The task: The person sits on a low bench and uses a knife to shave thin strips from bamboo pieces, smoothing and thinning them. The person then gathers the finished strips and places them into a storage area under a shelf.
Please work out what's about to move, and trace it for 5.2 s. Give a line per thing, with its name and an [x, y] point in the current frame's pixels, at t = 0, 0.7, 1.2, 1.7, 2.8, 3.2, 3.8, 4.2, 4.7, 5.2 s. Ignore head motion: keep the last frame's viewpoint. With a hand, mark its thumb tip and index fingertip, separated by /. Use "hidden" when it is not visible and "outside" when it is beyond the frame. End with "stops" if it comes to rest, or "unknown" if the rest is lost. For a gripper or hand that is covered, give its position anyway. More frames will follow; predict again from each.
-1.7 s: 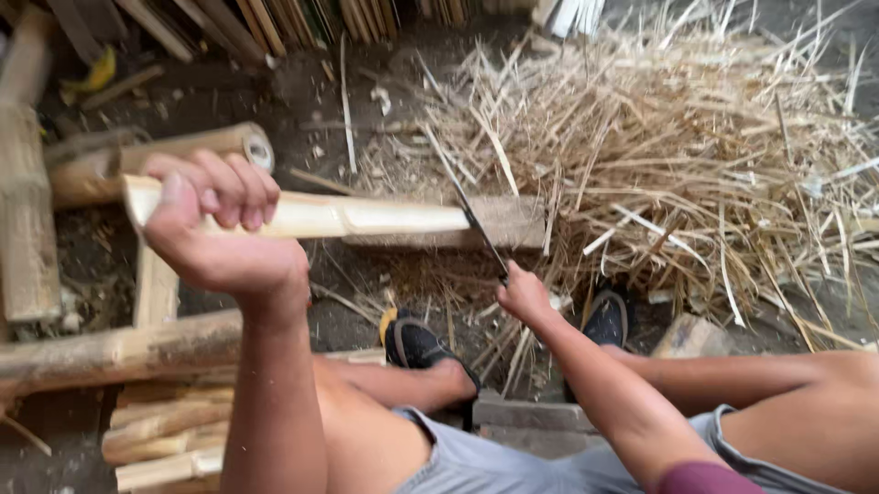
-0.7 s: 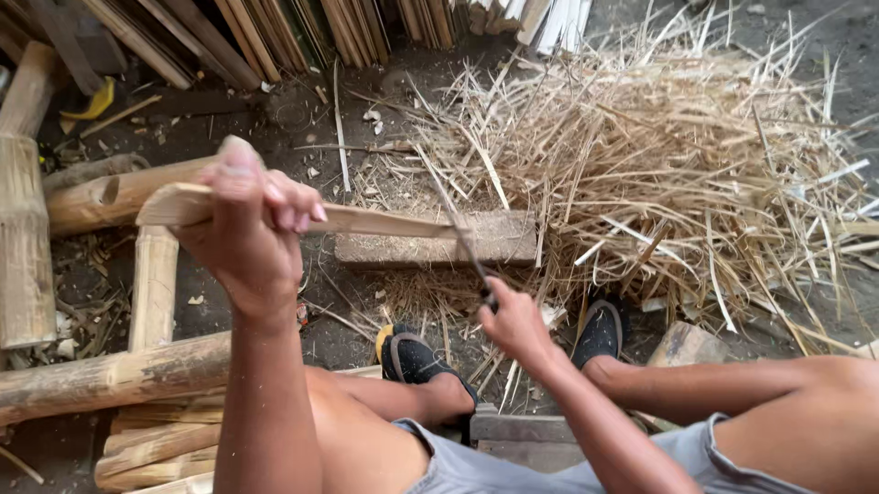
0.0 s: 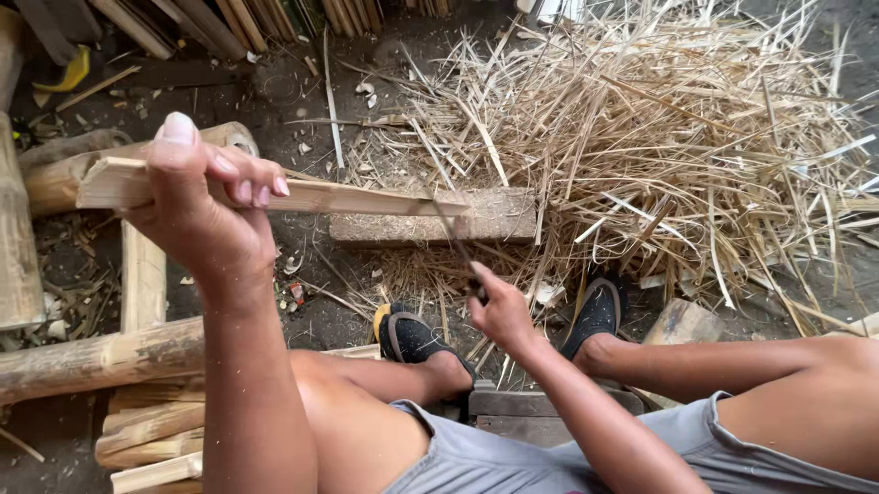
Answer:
large knife with blue-tipped handle: [455, 243] [446, 221] [393, 196] [464, 221] [464, 185] [589, 173] [664, 211] [634, 247] [646, 201] [548, 184]
single shaved bamboo strip: [302, 195] [308, 169] [328, 164] [293, 145] [413, 142] [462, 106] [482, 115] [438, 138] [389, 158] [293, 185]
heap of bamboo shavings: [652, 137] [652, 137] [652, 137] [652, 137] [652, 137] [675, 113] [707, 106] [690, 127] [567, 136] [567, 136]
left hand: [183, 137]/[218, 189] [262, 132]/[232, 143] [293, 121]/[245, 116] [222, 85]/[141, 75] [428, 177]/[441, 184] [472, 155]/[476, 165] [502, 171]/[493, 162] [459, 175]/[442, 161] [414, 176]/[390, 162] [306, 171]/[287, 172]
right hand: [478, 295]/[477, 264] [474, 296]/[470, 261] [447, 297]/[436, 258] [482, 278]/[483, 257] [477, 189]/[487, 189] [606, 179]/[614, 180] [677, 217]/[674, 218] [648, 246]/[656, 248] [650, 207]/[663, 203] [392, 246]/[387, 219]

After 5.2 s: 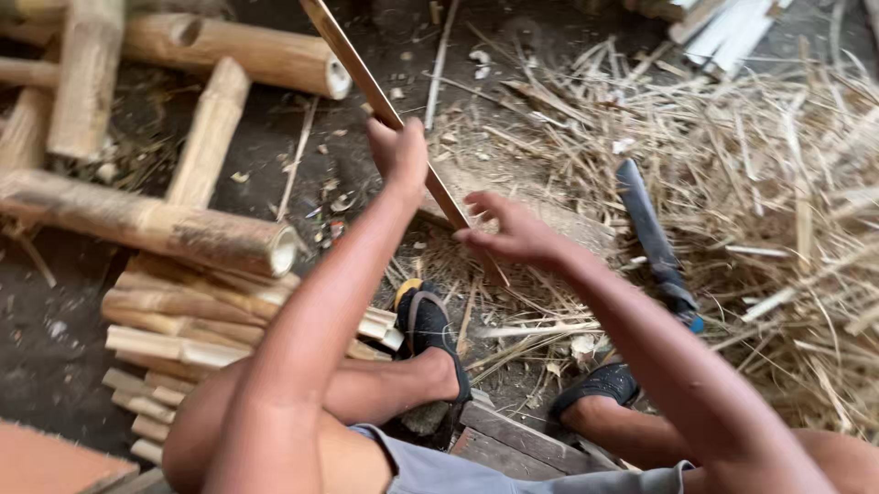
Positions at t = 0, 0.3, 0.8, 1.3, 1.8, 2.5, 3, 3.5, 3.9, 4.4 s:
single shaved bamboo strip: [402, 134] [273, 165] [161, 309] [196, 294] [196, 294] [204, 295] [171, 315] [144, 267] [410, 127] hidden
bundle of split bamboo slats: [233, 322] [233, 322] [233, 322] [233, 322] [240, 329] [238, 336] [237, 350] [192, 297] [398, 159] [536, 184]
left hand: [414, 123]/[393, 115] [296, 152]/[294, 151] [268, 333]/[250, 341] [288, 330]/[259, 361] [267, 351]/[282, 376] [272, 355]/[297, 357] [278, 366]/[293, 363] [279, 333]/[272, 330] [419, 204]/[421, 192] [508, 227]/[490, 213]
right hand: [468, 234]/[471, 204] [384, 261]/[385, 253] [324, 343]/[328, 314] [306, 322]/[336, 296] [309, 332]/[342, 296] [289, 347]/[323, 306] [282, 368]/[296, 320] [310, 325]/[304, 261] [441, 228]/[463, 193] [520, 239]/[532, 232]

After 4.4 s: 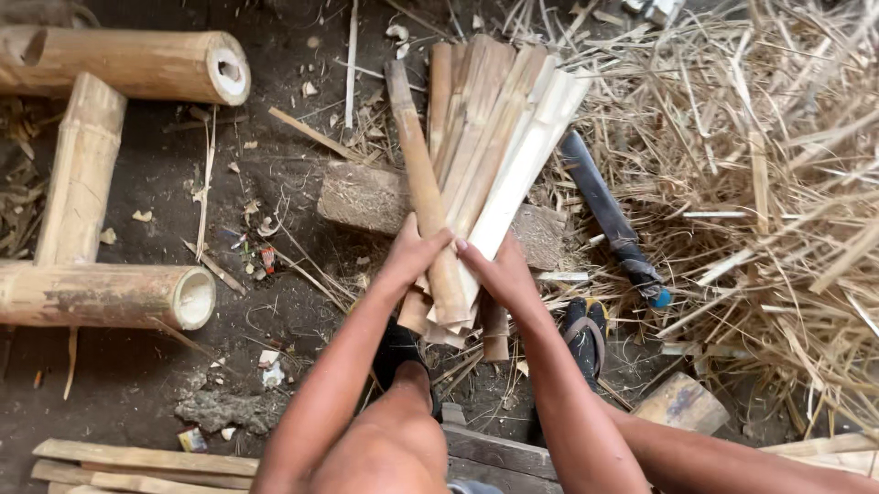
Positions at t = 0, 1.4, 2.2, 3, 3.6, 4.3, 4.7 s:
bundle of split bamboo slats: [474, 185] [481, 156] hidden hidden hidden hidden hidden
left hand: [450, 238]/[431, 221] [481, 200]/[467, 216] unknown
right hand: [464, 252]/[479, 237] [491, 193]/[482, 205] unknown

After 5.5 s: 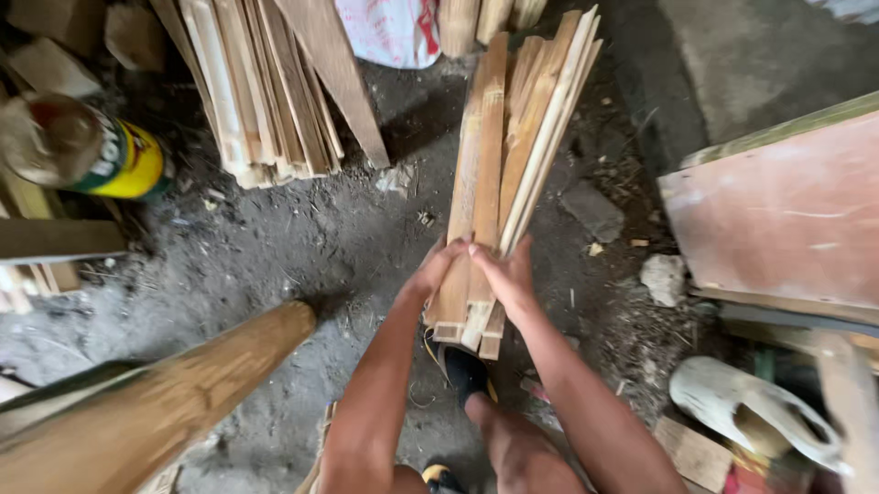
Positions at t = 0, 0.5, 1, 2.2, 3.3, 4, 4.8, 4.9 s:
bundle of split bamboo slats: [504, 185] [470, 202] [470, 202] [470, 202] [470, 202] [470, 202] [476, 170] [474, 171]
left hand: [470, 244]/[467, 235] [408, 277]/[393, 262] outside outside [410, 254]/[409, 247] [424, 230]/[418, 228] [441, 211]/[433, 216] [444, 214]/[438, 215]
right hand: [474, 253]/[505, 232] [417, 292]/[409, 274] outside outside [488, 235]/[485, 228] [474, 220]/[475, 228] [464, 207]/[457, 206] [462, 205]/[456, 207]

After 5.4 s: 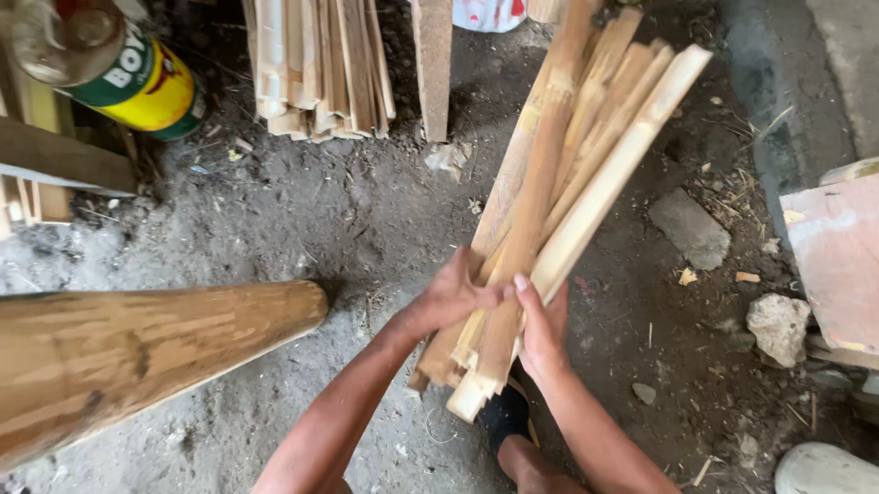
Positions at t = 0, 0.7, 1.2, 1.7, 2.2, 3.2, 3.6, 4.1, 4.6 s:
bundle of split bamboo slats: [549, 206] [529, 171] [492, 196] outside outside outside outside outside outside
left hand: [511, 294]/[478, 261] [462, 298]/[436, 195] [435, 299]/[426, 227] outside/[365, 453] outside outside outside outside outside
right hand: [521, 283]/[543, 258] [463, 288]/[469, 230] [450, 296]/[447, 258] [393, 423]/[376, 405] outside outside outside outside outside

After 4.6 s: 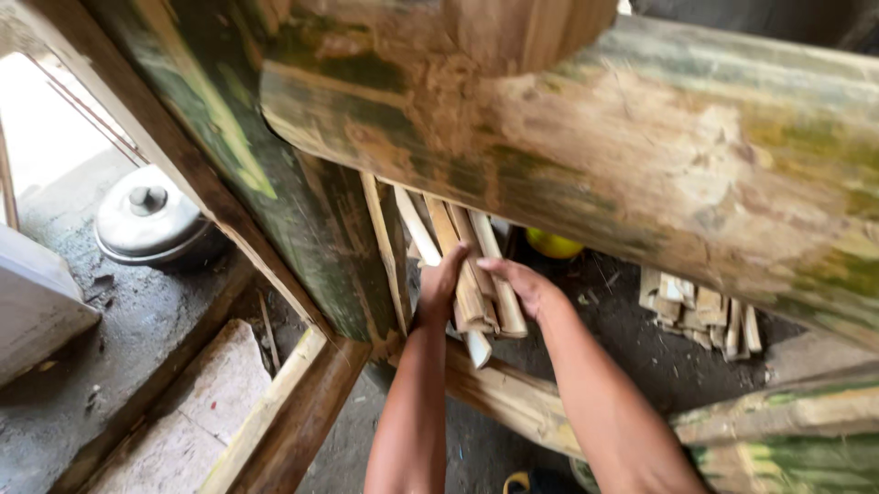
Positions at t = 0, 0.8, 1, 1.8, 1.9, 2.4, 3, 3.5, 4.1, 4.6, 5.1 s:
bundle of split bamboo slats: [464, 261] [450, 259] [450, 266] [450, 241] [450, 229] [465, 223] [463, 235] [471, 238] [469, 235] [466, 227] [476, 223]
left hand: [454, 246]/[450, 238] [460, 248]/[432, 240] [462, 248]/[438, 242] [464, 239]/[459, 250] [460, 234]/[450, 238] [458, 246]/[450, 246] [430, 255]/[434, 249] [422, 262]/[431, 250] [416, 261]/[427, 245] [408, 260]/[396, 240] [418, 262]/[424, 240]
right hand: [479, 258]/[468, 267] [468, 261]/[453, 284] [461, 272]/[455, 282] [455, 264]/[456, 270] [455, 257]/[453, 262] [452, 186]/[451, 189] [435, 259]/[422, 265] [438, 253]/[421, 252] [442, 247]/[418, 247] [444, 234]/[425, 233] [426, 183]/[407, 188]

